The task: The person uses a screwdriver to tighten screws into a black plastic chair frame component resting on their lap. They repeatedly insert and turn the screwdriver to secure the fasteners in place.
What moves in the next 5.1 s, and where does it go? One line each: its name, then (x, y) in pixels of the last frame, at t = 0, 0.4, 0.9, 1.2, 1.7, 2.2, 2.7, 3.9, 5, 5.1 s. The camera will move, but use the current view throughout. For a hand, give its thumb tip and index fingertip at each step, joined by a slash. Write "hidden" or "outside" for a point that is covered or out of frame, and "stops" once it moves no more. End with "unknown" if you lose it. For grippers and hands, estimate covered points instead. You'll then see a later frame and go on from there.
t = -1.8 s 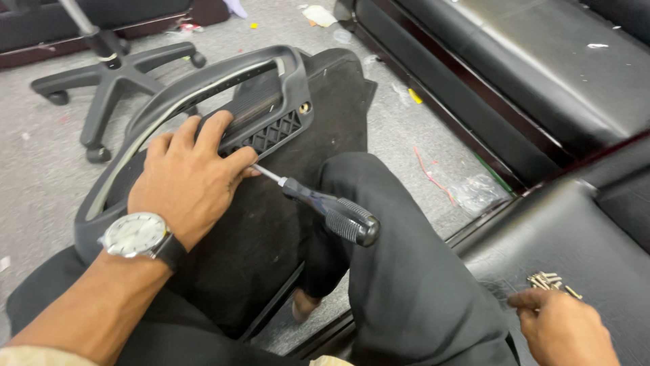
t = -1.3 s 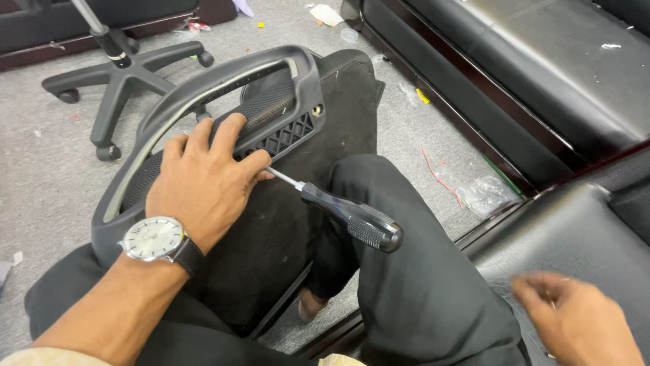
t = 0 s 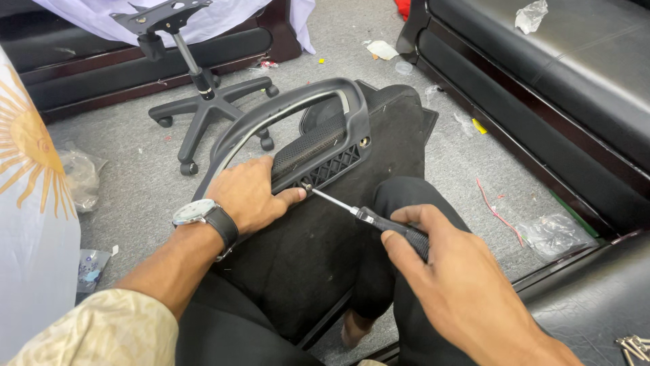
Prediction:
black-handled screwdriver: (374, 220) (367, 236) (359, 230) (372, 225) (372, 226) (358, 225) (364, 212) (367, 207) stops
left hand: (303, 192)/(266, 172) (301, 196)/(270, 183) (302, 197)/(270, 184) (304, 198)/(271, 182) (307, 211)/(272, 176) (301, 206)/(276, 187) (305, 199)/(282, 186) (307, 201)/(275, 185) stops
right hand: (393, 248)/(408, 230) (379, 260)/(395, 235) (378, 248)/(388, 246) (387, 253)/(397, 231) (389, 254)/(401, 232) (373, 231)/(376, 247) (371, 230)/(384, 214) (381, 222)/(384, 218) (385, 226)/(388, 204) (379, 226)/(384, 203)

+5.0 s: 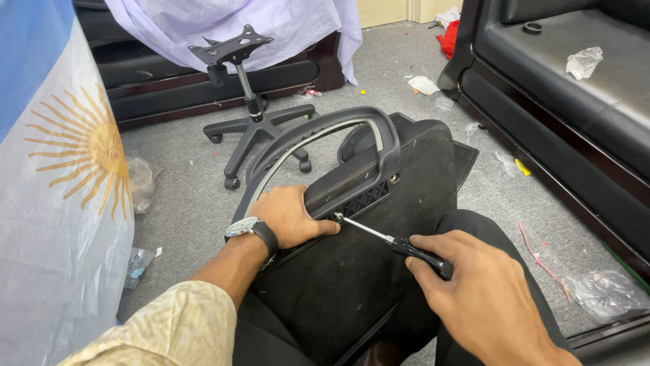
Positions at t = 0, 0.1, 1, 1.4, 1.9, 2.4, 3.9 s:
black-handled screwdriver: (399, 245) (395, 243) (394, 252) (396, 257) (393, 251) (397, 254) (405, 257)
silver screw: (338, 216) (339, 215) (341, 220) (341, 221) (342, 220) (345, 223) (350, 226)
left hand: (337, 230)/(306, 209) (337, 231)/(305, 211) (339, 235)/(306, 211) (338, 236)/(305, 212) (338, 233)/(305, 211) (341, 238)/(306, 208) (348, 240)/(311, 214)
right hand: (411, 263)/(415, 240) (405, 263)/(411, 240) (408, 276)/(411, 250) (410, 286)/(413, 262) (405, 271)/(412, 252) (405, 262)/(411, 247) (423, 275)/(425, 264)

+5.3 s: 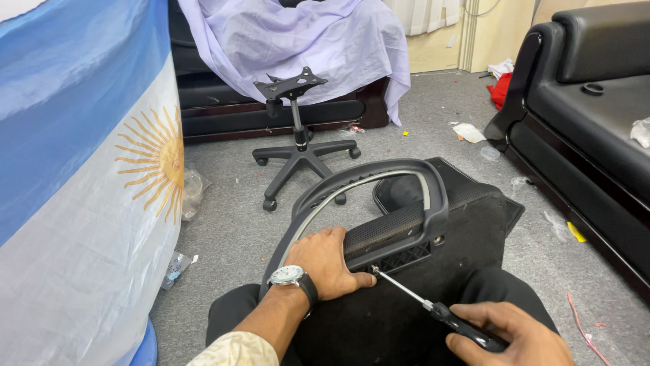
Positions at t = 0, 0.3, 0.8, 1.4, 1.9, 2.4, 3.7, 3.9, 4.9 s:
black-handled screwdriver: (438, 311) (434, 309) (438, 310) (436, 317) (430, 315) (440, 314) (421, 308) (426, 303) (430, 310)
black chair seat with armrests: (386, 271) (385, 269) (386, 272) (384, 272) (383, 274) (380, 269) stops
silver screw: (375, 269) (375, 269) (376, 268) (375, 269) (375, 265) (375, 264) (369, 255) (369, 255) (371, 262)
right hand: (459, 339)/(464, 315) (446, 321)/(457, 305) (460, 342)/(468, 327) (453, 338)/(449, 316) (450, 334)/(451, 330) (457, 341)/(465, 325) (426, 332)/(434, 322) (437, 333)/(446, 302) (443, 339)/(453, 313)

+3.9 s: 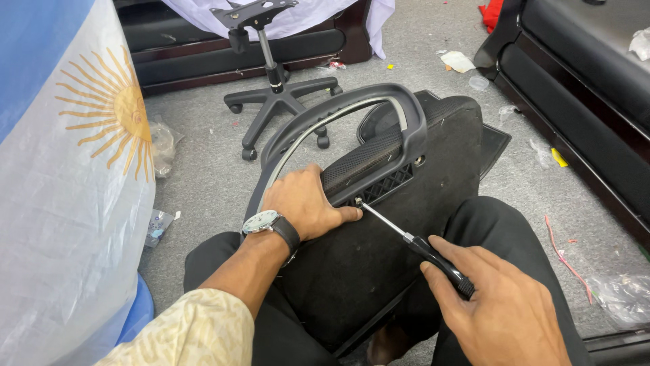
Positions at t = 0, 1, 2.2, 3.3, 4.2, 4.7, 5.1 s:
black-handled screwdriver: (418, 246) (423, 253) (415, 253) (421, 252) (422, 254) (421, 261) (421, 261)
silver screw: (359, 201) (361, 208) (355, 203) (362, 205) (362, 209) stops
left hand: (358, 217)/(317, 190) (359, 223)/(318, 187) (356, 218)/(314, 181) (361, 219)/(320, 193) (363, 225)/(320, 191) (366, 232)/(327, 193) (361, 229)/(322, 191)
right hand: (430, 274)/(439, 243) (435, 280)/(446, 254) (435, 254)/(425, 283) (439, 267)/(435, 278) (436, 277)/(435, 283) (419, 258)/(427, 245) (437, 282)/(432, 282)

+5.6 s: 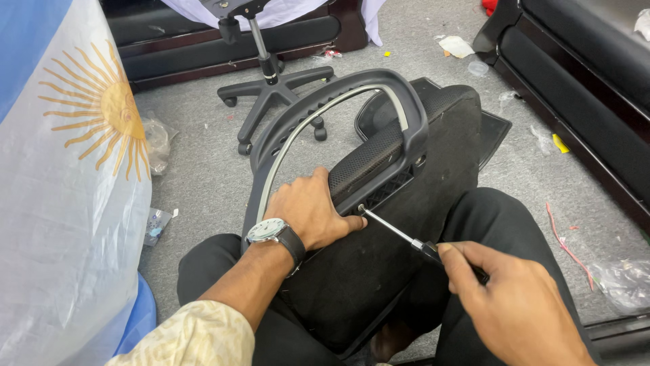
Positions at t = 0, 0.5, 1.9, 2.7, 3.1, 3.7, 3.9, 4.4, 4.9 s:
black-handled screwdriver: (425, 248) (428, 246) (428, 253) (444, 254) (454, 248) (442, 248) (435, 252) (437, 238) (428, 250)
silver screw: (362, 208) (361, 205) (361, 206) (375, 216) (376, 216) (368, 211) (366, 209) (363, 210) (359, 210)
right hand: (451, 252)/(450, 261) (452, 279)/(456, 265) (449, 254)/(439, 272) (467, 259)/(468, 263) (482, 266)/(490, 246) (455, 265)/(465, 247) (466, 257)/(448, 268) (454, 267)/(461, 243) (443, 278)/(444, 271)

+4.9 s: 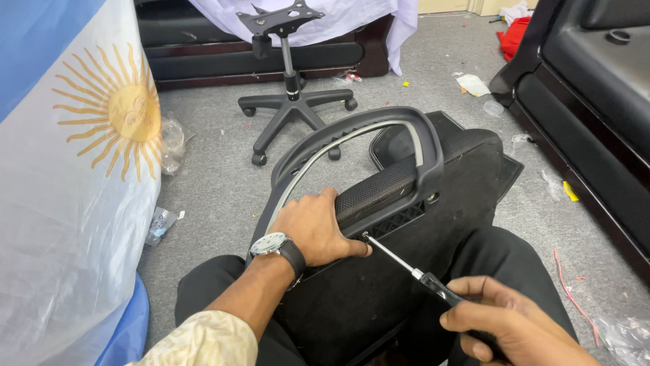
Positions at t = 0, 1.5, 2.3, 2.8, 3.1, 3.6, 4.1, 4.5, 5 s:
black-handled screwdriver: (430, 283) (425, 285) (423, 281) (423, 281) (414, 279) (423, 266) (431, 277) (423, 274) (423, 283)
left hand: (366, 255)/(330, 213) (366, 251)/(329, 207) (361, 250)/(326, 209) (349, 265)/(329, 199) (357, 259)/(328, 210) (357, 260)/(325, 210) (351, 262)/(330, 209) (351, 263)/(327, 208) (351, 263)/(325, 204)
right hand: (443, 313)/(444, 306) (447, 294)/(430, 294) (437, 284)/(427, 303) (435, 310)/(442, 293) (425, 293)/(431, 283) (436, 291)/(437, 264) (442, 270)/(437, 301) (438, 299)/(442, 274) (434, 284)/(429, 304)

